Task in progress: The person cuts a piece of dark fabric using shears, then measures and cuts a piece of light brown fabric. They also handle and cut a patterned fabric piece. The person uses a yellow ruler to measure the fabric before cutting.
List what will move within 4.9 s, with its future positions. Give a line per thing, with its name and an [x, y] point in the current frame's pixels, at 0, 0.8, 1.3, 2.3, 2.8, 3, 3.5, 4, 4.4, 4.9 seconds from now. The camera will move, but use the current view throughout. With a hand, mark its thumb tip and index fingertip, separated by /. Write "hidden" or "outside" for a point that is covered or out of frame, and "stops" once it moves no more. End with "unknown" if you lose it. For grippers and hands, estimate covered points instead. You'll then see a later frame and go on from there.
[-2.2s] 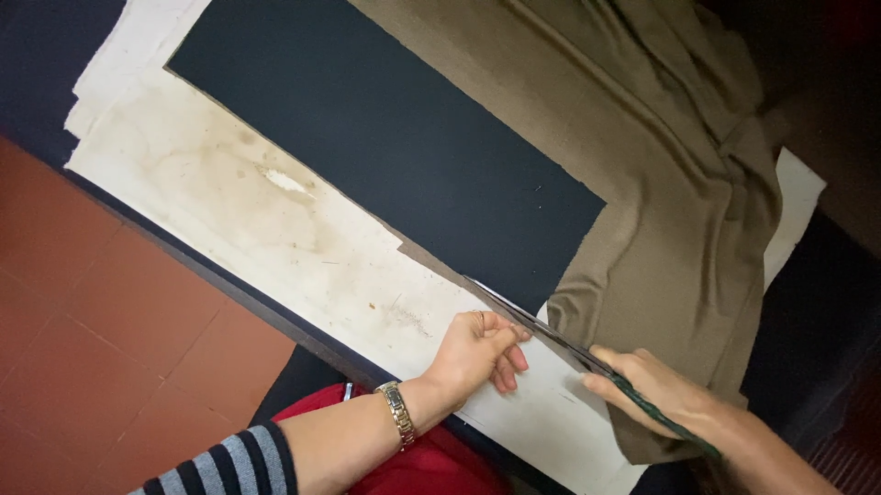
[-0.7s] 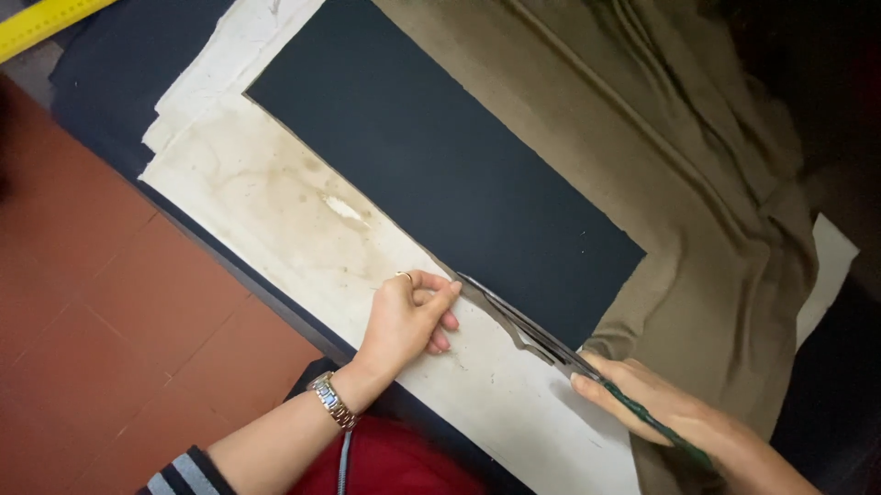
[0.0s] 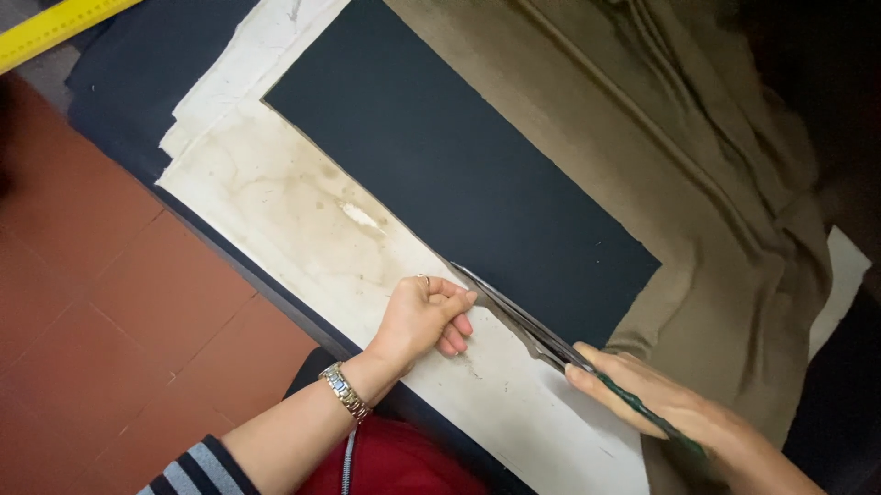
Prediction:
green-handled shears: [564, 355] [566, 353] [551, 338] [533, 330] [525, 319] [526, 319] [501, 302] [501, 301] [506, 300] [481, 284]
thin brown fabric strip: [523, 338] [520, 339] [516, 340] [478, 305] [476, 301] [475, 301] [473, 301] [471, 299] [463, 293] [457, 290]
left hand: [476, 293]/[471, 306] [473, 294]/[469, 309] [470, 296]/[467, 312] [426, 253]/[421, 262] [418, 269]/[428, 269] [416, 268]/[427, 270] [417, 270]/[428, 271] [418, 270]/[428, 273] [391, 224]/[387, 230] [383, 236]/[390, 236]
right hand: [571, 372]/[578, 350] [572, 369]/[583, 347] [550, 352]/[565, 328] [528, 340]/[556, 370] [518, 334]/[550, 355] [520, 332]/[555, 353] [492, 309]/[527, 336] [490, 308]/[530, 336] [497, 305]/[530, 333] [467, 289]/[501, 315]

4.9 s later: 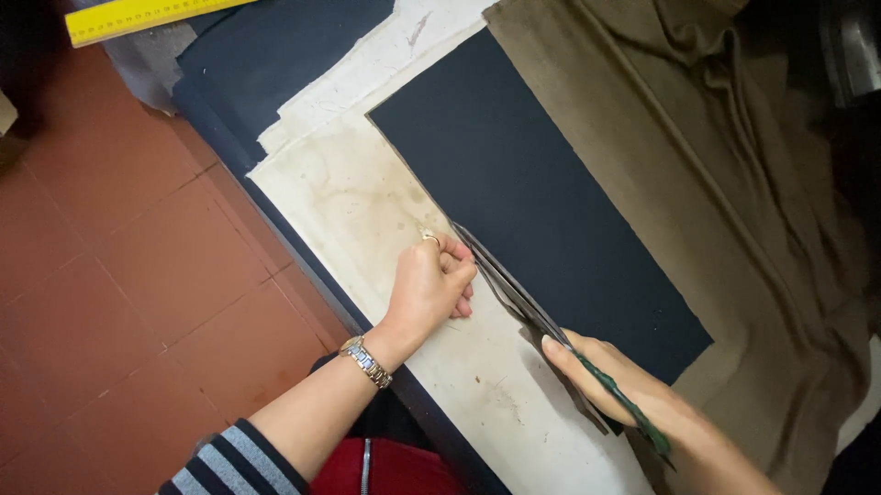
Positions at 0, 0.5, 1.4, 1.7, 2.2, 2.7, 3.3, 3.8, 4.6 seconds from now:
green-handled shears: [555, 336] [541, 313] [525, 295] [503, 266] [507, 271] [482, 241] [468, 223] [459, 210] [440, 192]
thin brown fabric strip: [530, 337] [526, 330] [515, 322] [510, 315] [504, 315] [504, 315] [496, 312] stops
left hand: [464, 269]/[470, 270] [463, 269]/[469, 273] [437, 216]/[436, 222] [431, 221]/[437, 226] [430, 222]/[435, 228] [432, 223]/[435, 229] [402, 174]/[406, 181] stops
right hand: [542, 338]/[571, 370] [536, 320]/[570, 357] [526, 304]/[561, 338] [505, 287]/[542, 317] [511, 285]/[547, 325] [489, 262]/[526, 297] [480, 250]/[518, 281] [471, 239]/[512, 265] [457, 213]/[478, 262]

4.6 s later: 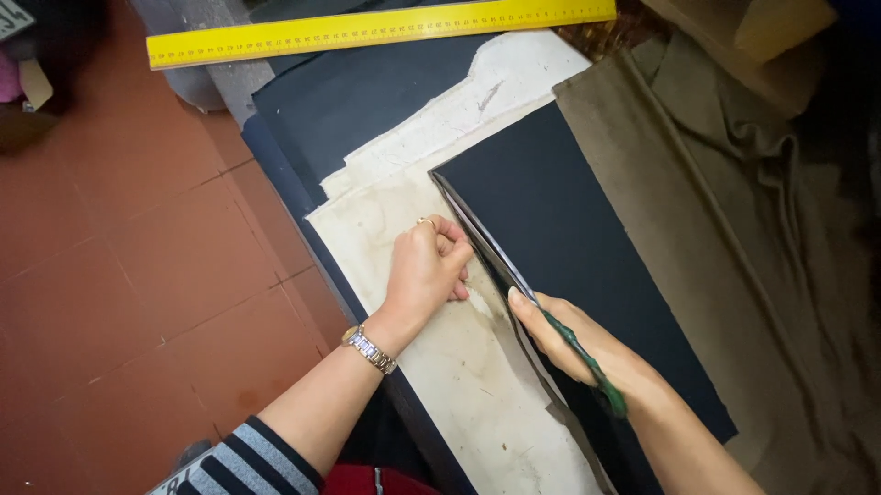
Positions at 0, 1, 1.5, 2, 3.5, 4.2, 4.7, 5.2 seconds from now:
green-handled shears: [526, 293] outside outside outside outside stops
dark navy rectangular fabric piece: [585, 282] [585, 282] [585, 282] [585, 282] [551, 289] [756, 422] [880, 489] outside
light brown fabric with patterned side: [757, 275] [757, 275] [757, 275] [757, 275] [704, 322] [794, 381] outside [835, 182]
thin brown fabric strip: [555, 406] [604, 467] outside hidden outside stops
left hand: [463, 246]/[465, 248] [568, 427]/[579, 421] outside [874, 408]/[850, 394] [457, 182]/[446, 179] [669, 457]/[667, 388] [638, 335]/[650, 306] [695, 55]/[738, 47]
right hand: [514, 288]/[525, 335] outside unknown

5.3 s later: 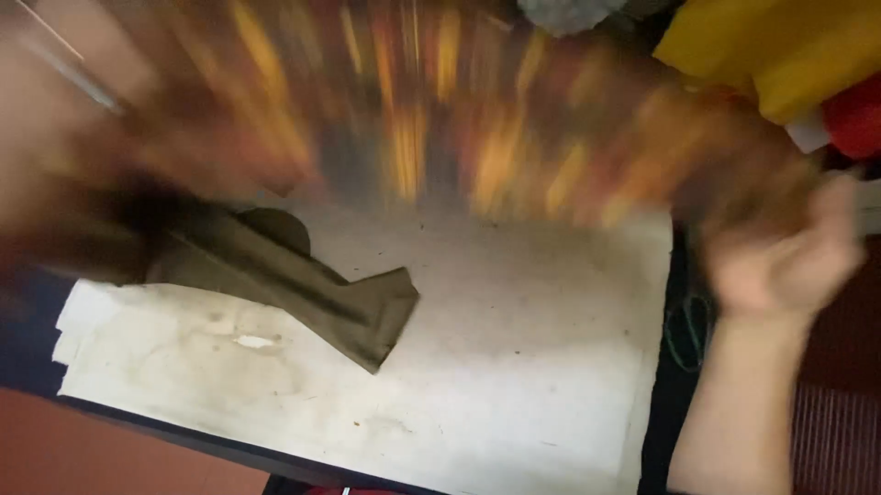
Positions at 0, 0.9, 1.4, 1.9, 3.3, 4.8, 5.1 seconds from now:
green-handled shears: [687, 313] [687, 313] [687, 313] [687, 313] [602, 358] [421, 416] [416, 414]
light brown fabric with patterned side: [413, 124] [367, 199] [359, 213] [383, 246] [376, 239] [370, 244] [369, 244]
left hand: [181, 148]/[197, 129] [195, 283]/[215, 234] [272, 358]/[289, 341] [374, 338]/[364, 322] [373, 382]/[388, 366] [376, 389]/[373, 379] [376, 390]/[373, 381]
right hand: [818, 183]/[784, 148] [578, 277]/[582, 282] [611, 258]/[619, 254] [667, 269]/[670, 269] [612, 369]/[604, 358] [449, 421]/[456, 451] [447, 416]/[456, 455]

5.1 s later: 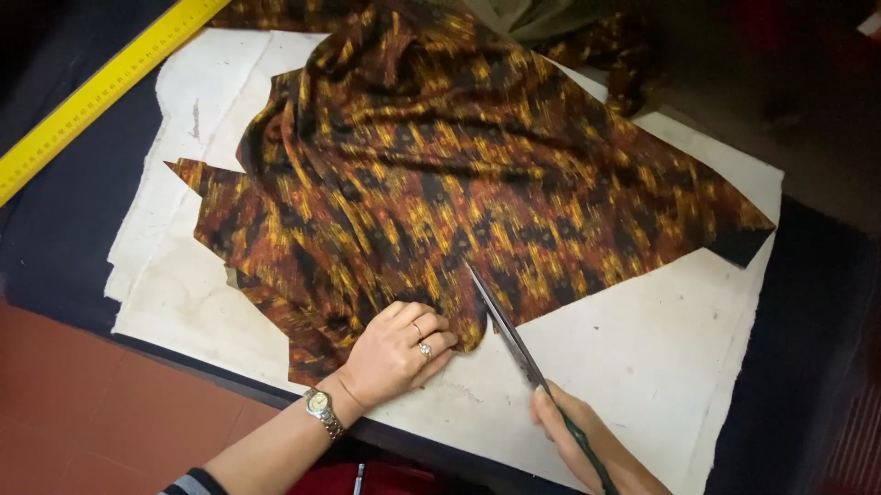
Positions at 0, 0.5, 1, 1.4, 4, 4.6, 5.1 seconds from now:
green-handled shears: [540, 382] [515, 339] [539, 350] [781, 310] [791, 309] stops
dark navy rectangular fabric piece: [741, 246] [741, 246] [741, 246] [741, 246] [526, 250] [431, 307] [608, 215]
light brown fabric with patterned side: [443, 190] [442, 188] [445, 182] [519, 161] [354, 130] [201, 100] [466, 146]
left hand: [458, 349]/[454, 338] [457, 348]/[453, 338] [446, 339]/[455, 322] [324, 157]/[342, 97] [241, 123]/[262, 99] unknown
right hand: [531, 382]/[538, 423] [509, 337]/[510, 375] [531, 362]/[539, 381] [750, 331]/[783, 332] [607, 302]/[599, 317] [654, 430]/[675, 389] [696, 295]/[664, 303]

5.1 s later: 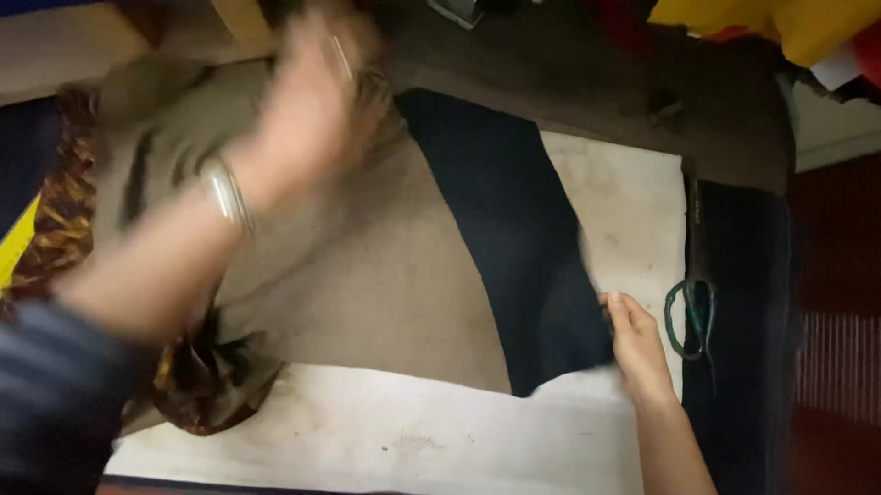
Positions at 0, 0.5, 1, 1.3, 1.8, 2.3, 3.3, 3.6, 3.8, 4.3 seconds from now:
green-handled shears: [692, 282] [692, 282] [692, 282] [692, 282] [692, 282] [692, 282] [692, 282] [692, 282] [698, 293] [731, 296]
dark navy rectangular fabric piece: [516, 241] [505, 239] [624, 211] outside [510, 205] [501, 250] [516, 257] stops
light brown fabric with patterned side: [310, 261] [281, 241] [175, 442] hidden [287, 289] [316, 319] [341, 320] [355, 333] [355, 333] [362, 340]
left hand: [362, 115]/[359, 81] [481, 430]/[477, 366] [237, 258]/[239, 214] outside [349, 374]/[362, 354] outside [318, 202]/[306, 170] [407, 186]/[391, 142] [478, 262]/[468, 213] [535, 452]/[529, 452]
right hand: [614, 295]/[591, 307] [568, 320]/[569, 319] [780, 188]/[719, 117] [736, 37]/[721, 48] [619, 268]/[621, 275] [618, 296]/[617, 291] [612, 361]/[611, 330] [683, 335]/[695, 306] [689, 334]/[705, 297] [730, 334]/[747, 291]

